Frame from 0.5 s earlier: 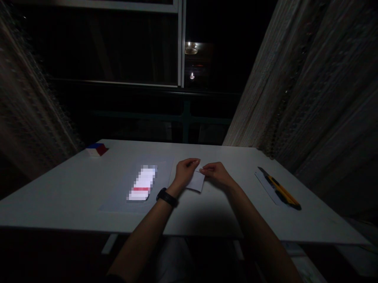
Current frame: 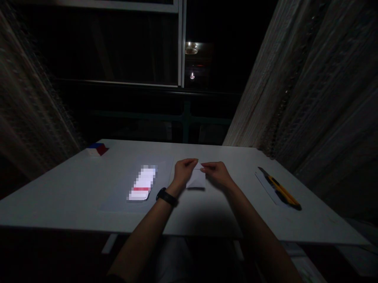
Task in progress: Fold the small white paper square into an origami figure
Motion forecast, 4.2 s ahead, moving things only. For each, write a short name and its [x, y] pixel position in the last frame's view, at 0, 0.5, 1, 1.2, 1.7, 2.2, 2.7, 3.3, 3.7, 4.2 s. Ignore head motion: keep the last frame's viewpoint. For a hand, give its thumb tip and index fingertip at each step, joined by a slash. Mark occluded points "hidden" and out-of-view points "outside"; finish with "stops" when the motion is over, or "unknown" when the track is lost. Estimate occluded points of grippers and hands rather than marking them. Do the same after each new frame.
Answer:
white folded origami paper: [197, 177] [198, 175] [198, 177] [198, 178] [197, 177] [197, 177] [196, 178] [197, 180] [197, 182] [196, 185]
left hand: [198, 162]/[198, 161] [200, 164]/[198, 159] [202, 167]/[200, 159] [202, 167]/[200, 160] [202, 167]/[200, 159] [203, 168]/[199, 159] [202, 167]/[199, 166] [203, 169]/[201, 169] stops
right hand: [201, 170]/[199, 166] [202, 168]/[199, 165] [201, 169]/[201, 166] [202, 171]/[202, 167] [203, 168]/[202, 172] [202, 169]/[203, 172] [201, 170]/[202, 173] [203, 173]/[202, 174] [203, 174]/[204, 176] [204, 176]/[206, 178]

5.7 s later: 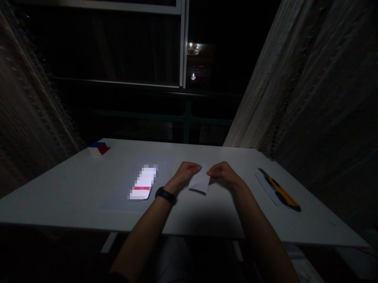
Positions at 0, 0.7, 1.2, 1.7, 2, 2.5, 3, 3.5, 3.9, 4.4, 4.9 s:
left hand: [204, 168]/[202, 173] [203, 175]/[199, 159] [204, 169]/[204, 169] [200, 167]/[199, 173] [202, 167]/[202, 172] [202, 167]/[200, 172] [200, 164]/[198, 169] [202, 166]/[200, 171] [200, 163]/[198, 169] [201, 162]/[199, 167] [201, 162]/[200, 165]
right hand: [208, 174]/[209, 175] [200, 170]/[202, 170] [202, 166]/[207, 169] [200, 172]/[204, 167] [201, 172]/[206, 165] [200, 173]/[202, 164] [204, 165]/[204, 165] [205, 163]/[207, 166] [204, 163]/[205, 166] [204, 163]/[206, 171] [203, 166]/[207, 171]

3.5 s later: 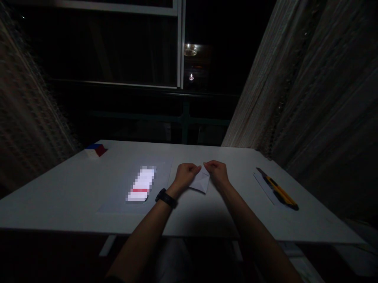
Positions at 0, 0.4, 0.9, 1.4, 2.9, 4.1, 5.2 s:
white folded origami paper: [201, 179] [199, 177] [199, 177] [199, 177] [204, 177] [202, 166] [204, 171]
left hand: [201, 167]/[199, 173] [199, 165]/[197, 171] [199, 164]/[198, 168] [200, 163]/[199, 167] [201, 164]/[200, 165] [201, 167]/[197, 157] [202, 166]/[203, 171]
right hand: [203, 165]/[206, 167] [202, 164]/[204, 168] [203, 165]/[205, 172] [202, 167]/[206, 172] [204, 166]/[206, 170] [208, 166]/[209, 160] [208, 168]/[206, 167]

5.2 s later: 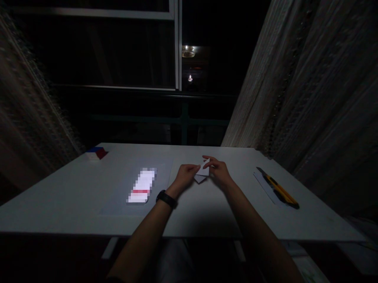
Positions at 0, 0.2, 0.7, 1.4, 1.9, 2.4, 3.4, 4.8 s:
left hand: [200, 167]/[202, 172] [199, 166]/[201, 169] [196, 166]/[199, 166] [198, 168]/[201, 165] [197, 167]/[198, 167] [201, 167]/[199, 160] [198, 166]/[199, 161] [199, 166]/[197, 163]

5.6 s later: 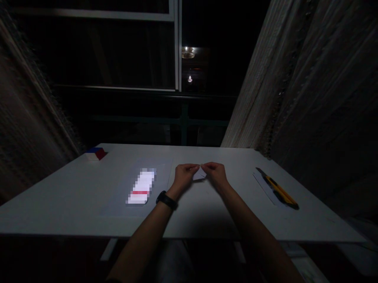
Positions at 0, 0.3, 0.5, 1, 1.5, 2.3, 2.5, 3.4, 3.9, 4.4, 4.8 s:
left hand: [199, 167]/[200, 166] [197, 165]/[197, 163] [195, 163]/[195, 161] [196, 163]/[197, 162] [196, 161]/[200, 168] [194, 160]/[199, 167] [195, 160]/[199, 166] [197, 161]/[202, 165] [197, 163]/[203, 164] [199, 166]/[198, 162] [199, 167]/[198, 164]

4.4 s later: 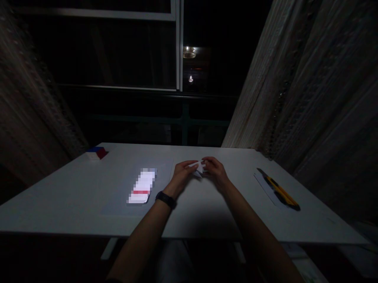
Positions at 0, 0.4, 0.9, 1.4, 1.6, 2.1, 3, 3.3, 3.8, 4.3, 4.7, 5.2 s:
right hand: [206, 164]/[203, 161] [198, 170]/[200, 167] [199, 170]/[197, 169] [199, 169]/[199, 169] [200, 168]/[201, 169] [200, 167]/[203, 163] [201, 168]/[201, 164] [203, 165]/[203, 163] [199, 169]/[202, 165] [198, 171]/[197, 163] [200, 168]/[199, 164] [200, 172]/[199, 161]

